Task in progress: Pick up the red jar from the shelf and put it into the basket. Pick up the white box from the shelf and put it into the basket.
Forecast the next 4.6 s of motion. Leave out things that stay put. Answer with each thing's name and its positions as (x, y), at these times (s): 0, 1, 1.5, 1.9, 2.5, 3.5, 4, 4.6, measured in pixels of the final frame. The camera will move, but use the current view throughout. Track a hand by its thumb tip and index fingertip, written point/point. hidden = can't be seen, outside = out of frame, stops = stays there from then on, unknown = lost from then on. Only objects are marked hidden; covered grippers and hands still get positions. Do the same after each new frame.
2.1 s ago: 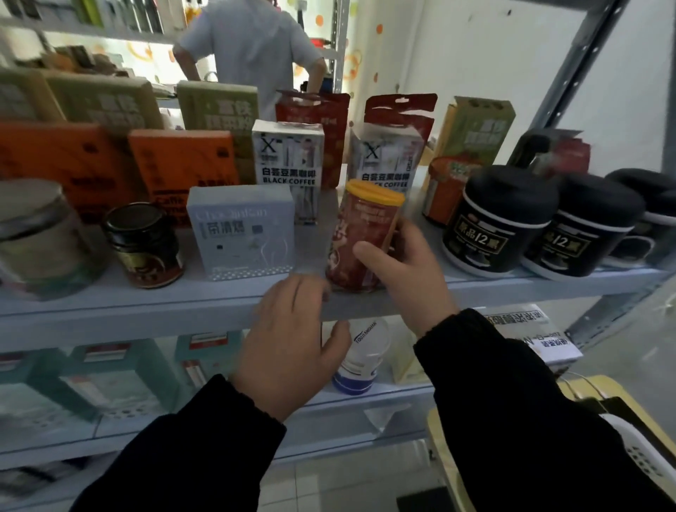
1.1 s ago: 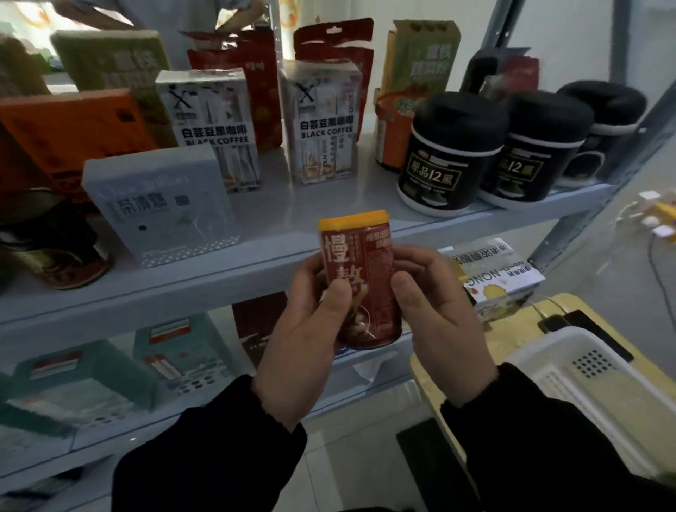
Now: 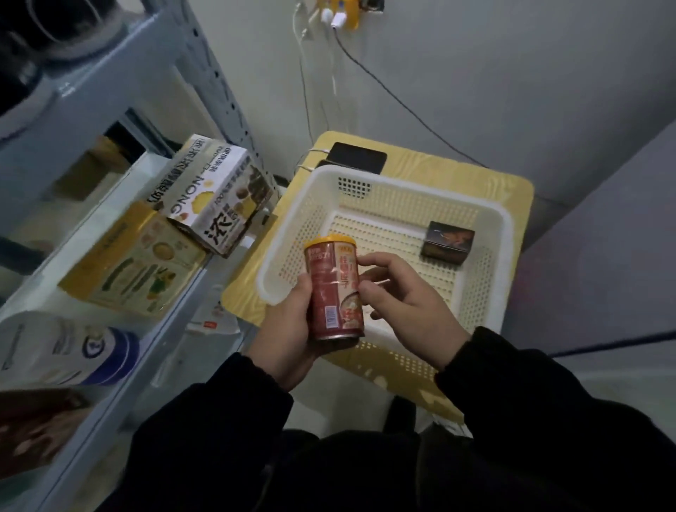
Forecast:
red can with yellow lid: (334, 288) (452, 265) stops
left hand: (306, 268)/(347, 275) (436, 257)/(454, 235) (427, 266)/(440, 241) (308, 270)/(287, 241) outside outside outside outside
right hand: (361, 281)/(354, 260) (462, 266)/(468, 249) (454, 279)/(460, 240) (325, 276)/(307, 245) outside outside outside outside

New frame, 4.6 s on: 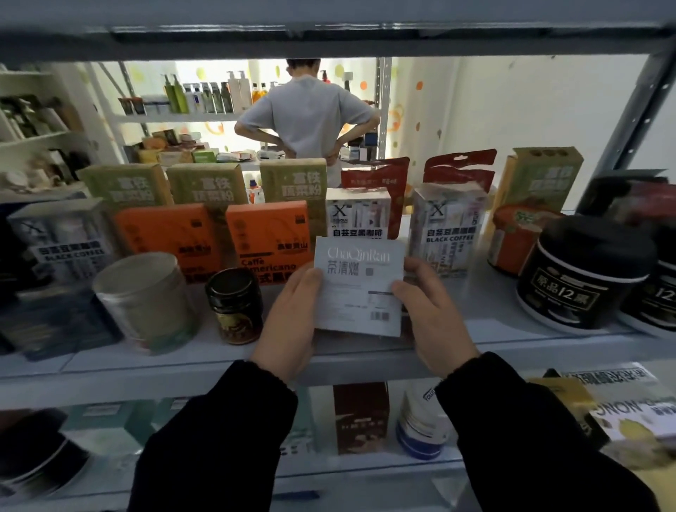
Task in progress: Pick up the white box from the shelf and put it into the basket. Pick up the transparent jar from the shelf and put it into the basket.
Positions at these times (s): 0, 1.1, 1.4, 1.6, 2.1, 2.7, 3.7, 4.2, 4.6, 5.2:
pale blue-white box: (359, 286) outside outside outside outside outside outside outside outside hidden
left hand: (321, 264)/(336, 262) outside outside outside outside outside outside outside outside (352, 447)/(325, 387)
right hand: (390, 282)/(389, 268) outside outside outside outside outside outside outside outside (420, 442)/(412, 406)

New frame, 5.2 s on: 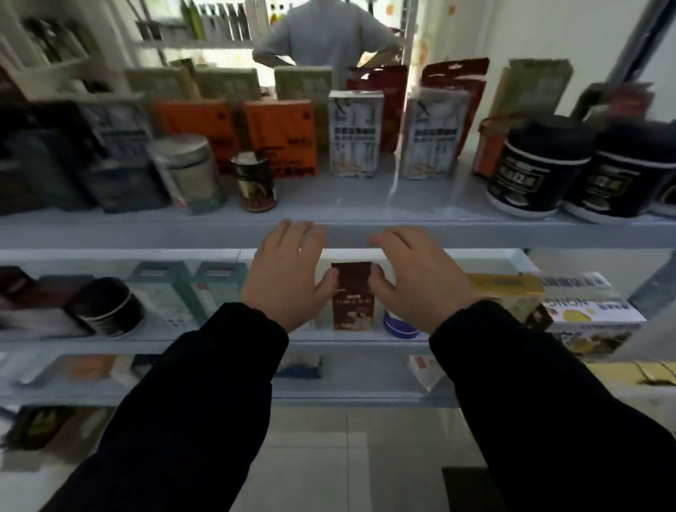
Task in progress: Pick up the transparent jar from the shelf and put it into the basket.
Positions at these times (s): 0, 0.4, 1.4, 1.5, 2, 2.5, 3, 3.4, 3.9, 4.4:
small black jar with gold label: (254, 181) (254, 181) (315, 174) (316, 171) (293, 177) (285, 172) (283, 174) (282, 175) (291, 176) (266, 187)
left hand: (331, 269)/(316, 239) (259, 246)/(256, 221) (288, 169)/(286, 155) (292, 170)/(289, 149) (287, 176)/(283, 155) (262, 162)/(282, 161) (260, 156)/(281, 161) (275, 160)/(278, 159) (286, 172)/(277, 157) (240, 191)/(247, 153)
right hand: (378, 264)/(377, 247) (268, 203)/(282, 180) (322, 159)/(306, 157) (314, 154)/(309, 158) (312, 168)/(305, 150) (305, 171)/(298, 146) (300, 177)/(294, 143) (280, 176)/(289, 144) (300, 163)/(290, 141) (251, 182)/(249, 151)

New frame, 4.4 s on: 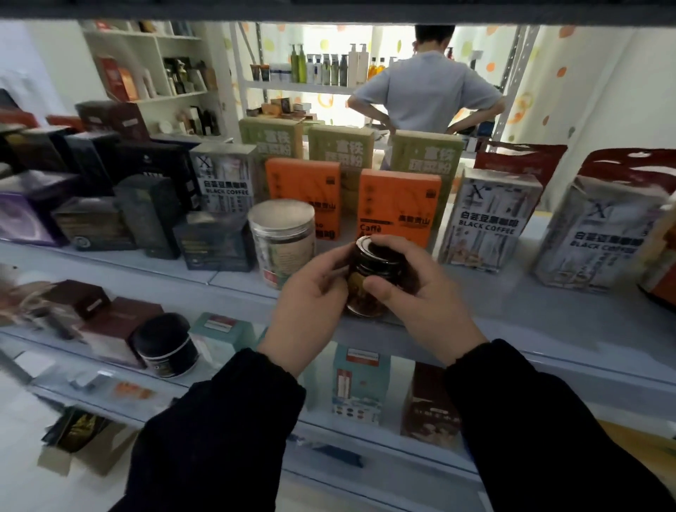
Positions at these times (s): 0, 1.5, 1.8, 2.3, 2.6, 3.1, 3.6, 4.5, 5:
small black jar with gold label: (374, 277) (356, 263) stops
transparent jar with silver lid: (283, 242) (284, 355) (306, 379) (239, 369) (225, 382) (210, 392) (196, 409) (186, 412) (205, 412)
left hand: (344, 280)/(366, 241) (252, 338)/(276, 321) (269, 388)/(277, 358) (239, 386)/(238, 357) (194, 363)/(227, 363) (180, 367)/(229, 387) (154, 408)/(164, 363) (145, 368)/(191, 378) (167, 384)/(206, 416)
right hand: (365, 279)/(370, 239) (266, 410)/(305, 333) (333, 386)/(318, 367) (268, 382)/(272, 369) (193, 398)/(240, 358) (218, 376)/(232, 352) (230, 375)/(233, 368) (217, 377)/(217, 369) (218, 372)/(219, 355)

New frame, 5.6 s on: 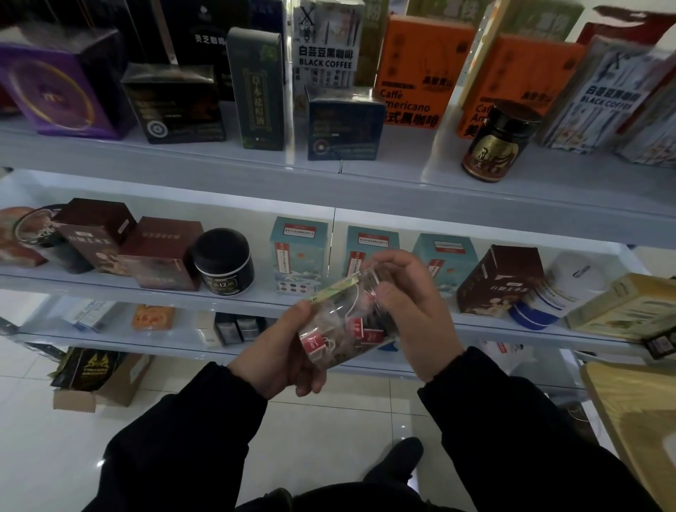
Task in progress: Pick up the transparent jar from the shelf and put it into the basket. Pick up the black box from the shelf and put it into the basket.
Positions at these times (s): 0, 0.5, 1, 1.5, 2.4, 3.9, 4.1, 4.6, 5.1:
transparent jar with silver lid: (344, 320) (338, 328) (343, 333) (525, 354) outside outside outside outside outside
left hand: (314, 298)/(351, 309) (323, 322)/(328, 313) (324, 310)/(329, 314) (434, 316)/(430, 319) outside outside outside outside outside
right hand: (375, 286)/(369, 265) (363, 281)/(350, 278) (364, 298)/(350, 280) (505, 312)/(481, 301) outside outside outside outside outside

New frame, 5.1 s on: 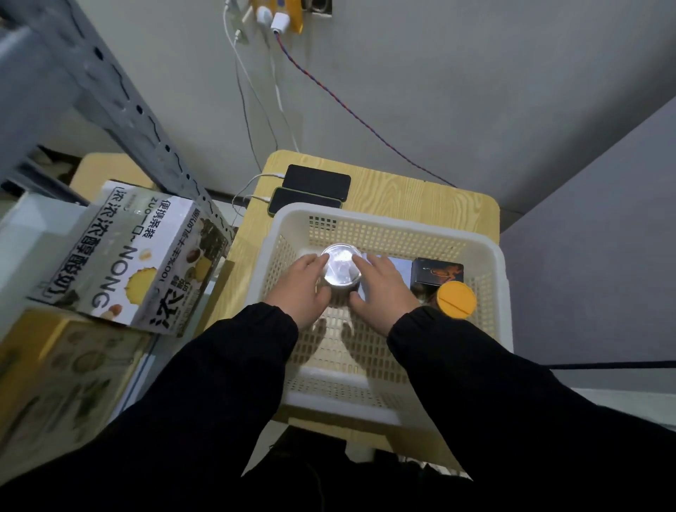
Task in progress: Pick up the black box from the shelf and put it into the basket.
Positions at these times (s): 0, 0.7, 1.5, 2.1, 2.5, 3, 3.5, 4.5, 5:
transparent jar with silver lid: (340, 268) (352, 502) hidden hidden hidden hidden hidden hidden hidden
left hand: (324, 286)/(324, 254) outside unknown
right hand: (356, 292)/(356, 257) outside unknown

